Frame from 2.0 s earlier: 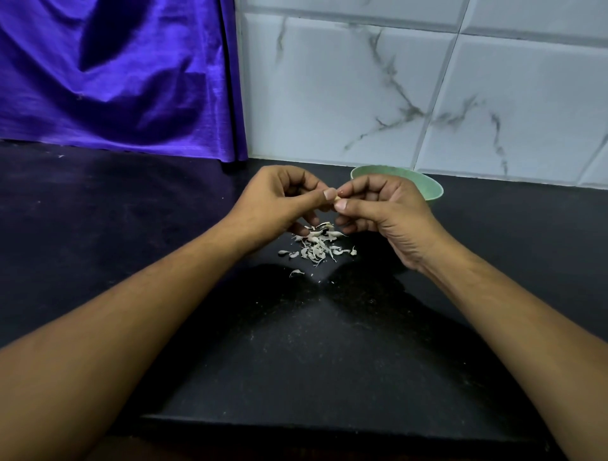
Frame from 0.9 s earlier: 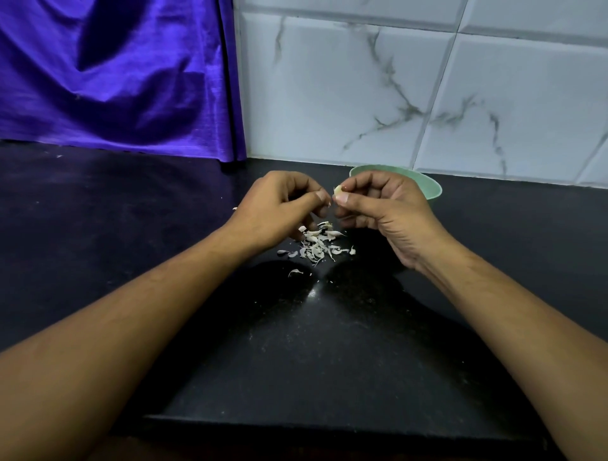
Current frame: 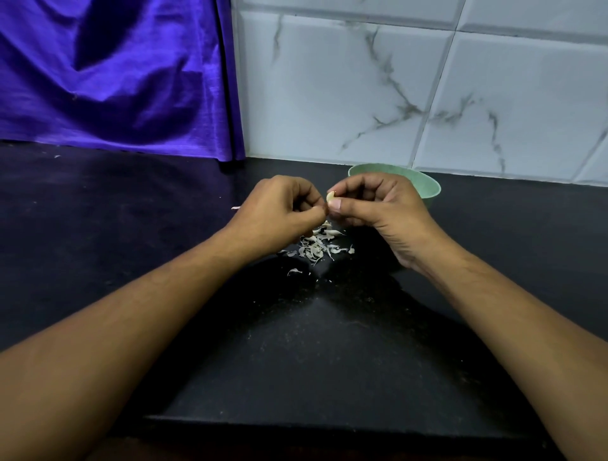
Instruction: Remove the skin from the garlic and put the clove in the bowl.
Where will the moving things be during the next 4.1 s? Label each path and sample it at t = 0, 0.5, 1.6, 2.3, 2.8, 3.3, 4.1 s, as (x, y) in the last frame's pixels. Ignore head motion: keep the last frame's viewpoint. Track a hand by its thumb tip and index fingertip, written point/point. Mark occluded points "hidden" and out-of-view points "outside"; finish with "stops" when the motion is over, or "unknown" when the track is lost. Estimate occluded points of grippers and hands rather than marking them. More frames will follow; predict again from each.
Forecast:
small garlic clove: (331, 198) (340, 192) (332, 209) (344, 190) (337, 193) (336, 195) (333, 197)
left hand: (319, 212)/(320, 217) (340, 211)/(330, 208) (324, 209)/(321, 214) (316, 196)/(318, 206) (330, 217)/(320, 212) (327, 195)/(328, 194) (327, 197)/(322, 196)
right hand: (330, 207)/(332, 197) (339, 197)/(342, 190) (338, 218)/(335, 216) (339, 198)/(340, 187) (337, 201)/(340, 191) stops

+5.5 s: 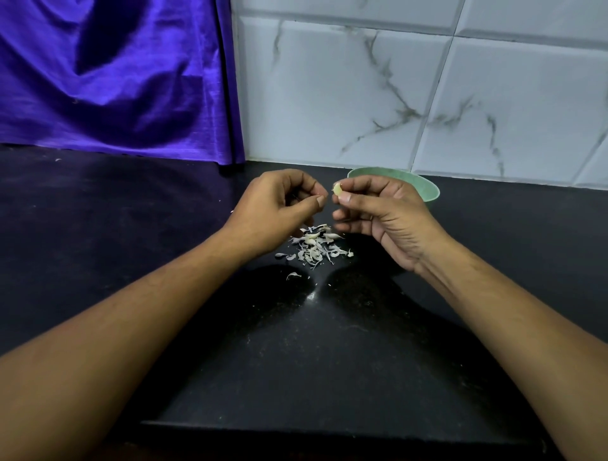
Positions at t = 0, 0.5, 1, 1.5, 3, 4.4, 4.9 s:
right hand: (341, 200)/(337, 190) (333, 204)/(330, 189) (332, 208)/(333, 195) (335, 208)/(334, 196) (330, 208)/(331, 199) (405, 166)/(406, 159) (408, 166)/(401, 164)

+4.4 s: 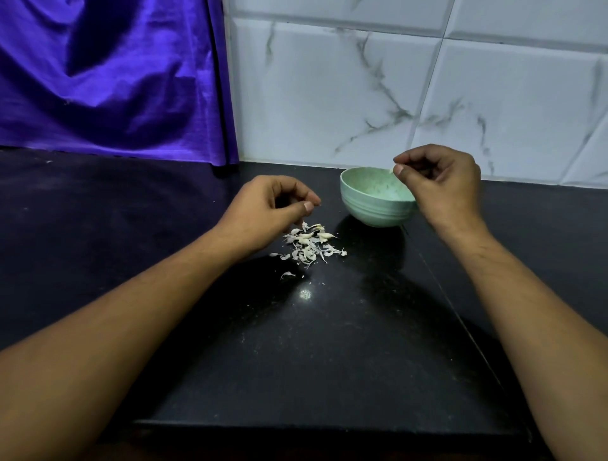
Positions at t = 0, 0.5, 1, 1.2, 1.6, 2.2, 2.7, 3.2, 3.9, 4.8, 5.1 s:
small garlic clove: (326, 236) (326, 236) (326, 236) (326, 236) (326, 236) (324, 239) (321, 226) (321, 214) (316, 216) (334, 173) (333, 186)
left hand: (309, 205)/(316, 204) (309, 204)/(316, 198) (315, 204)/(307, 202) (302, 211)/(312, 204) (310, 239)/(312, 234) (310, 238)/(312, 234) (312, 230)/(314, 227) (321, 212)/(314, 216) (311, 215)/(312, 219) (313, 208)/(315, 213) (309, 200)/(309, 206)
right hand: (396, 167)/(397, 159) (399, 167)/(392, 164) (326, 214)/(326, 215) (328, 236)/(323, 227) (328, 238)/(323, 236) (332, 238)/(325, 234) (329, 223)/(325, 226) (323, 217)/(321, 214) (321, 219)/(313, 210) (338, 182)/(336, 175) (335, 194)/(334, 183)

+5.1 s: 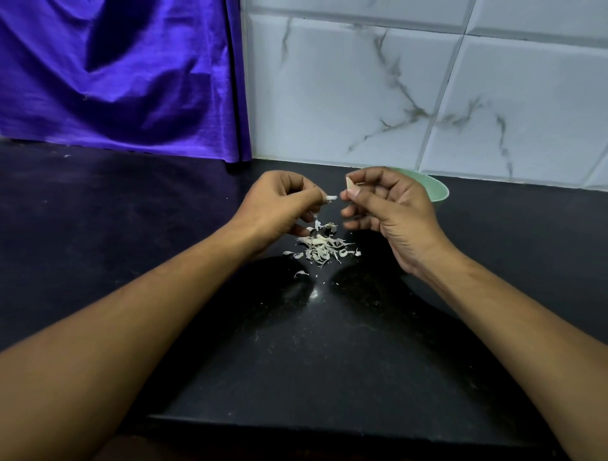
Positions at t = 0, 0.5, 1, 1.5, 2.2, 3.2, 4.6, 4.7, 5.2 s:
small garlic clove: (351, 184) (344, 193) (342, 198) (333, 202) (336, 204) (349, 174) (335, 203) stops
left hand: (324, 199)/(323, 205) (320, 199)/(311, 203) (326, 205)/(310, 208) (330, 202)/(327, 209) (330, 206)/(329, 210) (325, 214)/(325, 221) (333, 205)/(327, 211) stops
right hand: (350, 192)/(350, 182) (345, 200)/(340, 191) (341, 205)/(338, 198) (338, 206)/(334, 202) (339, 209)/(338, 202) (350, 185)/(348, 178) (339, 205)/(335, 201) (337, 211)/(334, 201) (339, 206)/(334, 194)

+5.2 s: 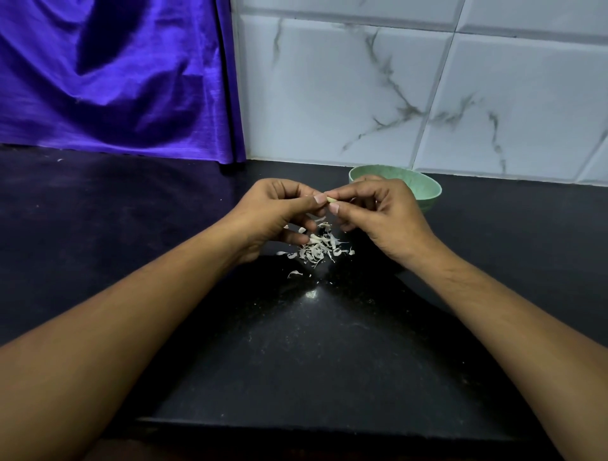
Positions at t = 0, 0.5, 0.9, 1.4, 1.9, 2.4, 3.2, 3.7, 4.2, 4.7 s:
small garlic clove: (331, 200) (330, 208) (327, 214) (335, 186) (340, 192) (333, 200) (330, 202) (326, 200) (355, 168) (338, 193)
left hand: (325, 200)/(324, 208) (324, 208)/(324, 214) (322, 214)/(321, 221) (319, 209)/(317, 214) (313, 202)/(308, 212) (326, 197)/(317, 206) (322, 203)/(322, 208) (321, 202)/(317, 210) (318, 207)/(313, 214) (322, 206)/(313, 208)
right hand: (333, 205)/(327, 193) (330, 216)/(328, 203) (328, 218)/(324, 210) (336, 195)/(334, 185) (340, 198)/(335, 191) (333, 209)/(332, 201) (335, 207)/(330, 200) (332, 207)/(326, 200) (351, 178)/(354, 172) (336, 201)/(339, 193)

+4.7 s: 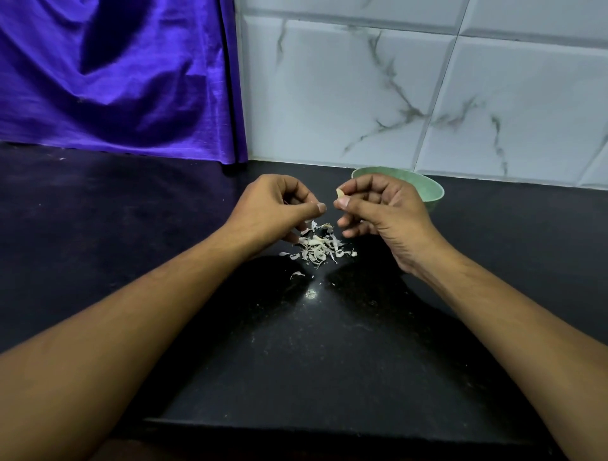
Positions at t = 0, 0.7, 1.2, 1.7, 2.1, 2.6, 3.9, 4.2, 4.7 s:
small garlic clove: (341, 195) (331, 203) (328, 206) (345, 181) (350, 179) (340, 191) (330, 203) stops
left hand: (324, 207)/(315, 210) (325, 203)/(324, 210) (321, 206)/(323, 211) (324, 210)/(326, 216) (312, 201)/(314, 210) (321, 210)/(309, 210) (326, 201)/(325, 211) (325, 203)/(326, 210) (329, 208)/(325, 210)
right hand: (339, 203)/(342, 194) (336, 209)/(332, 201) (333, 209)/(329, 202) (343, 189)/(338, 180) (350, 187)/(345, 180) (340, 198)/(339, 189) (333, 208)/(335, 203) (335, 206)/(336, 202) (331, 216)/(335, 205)

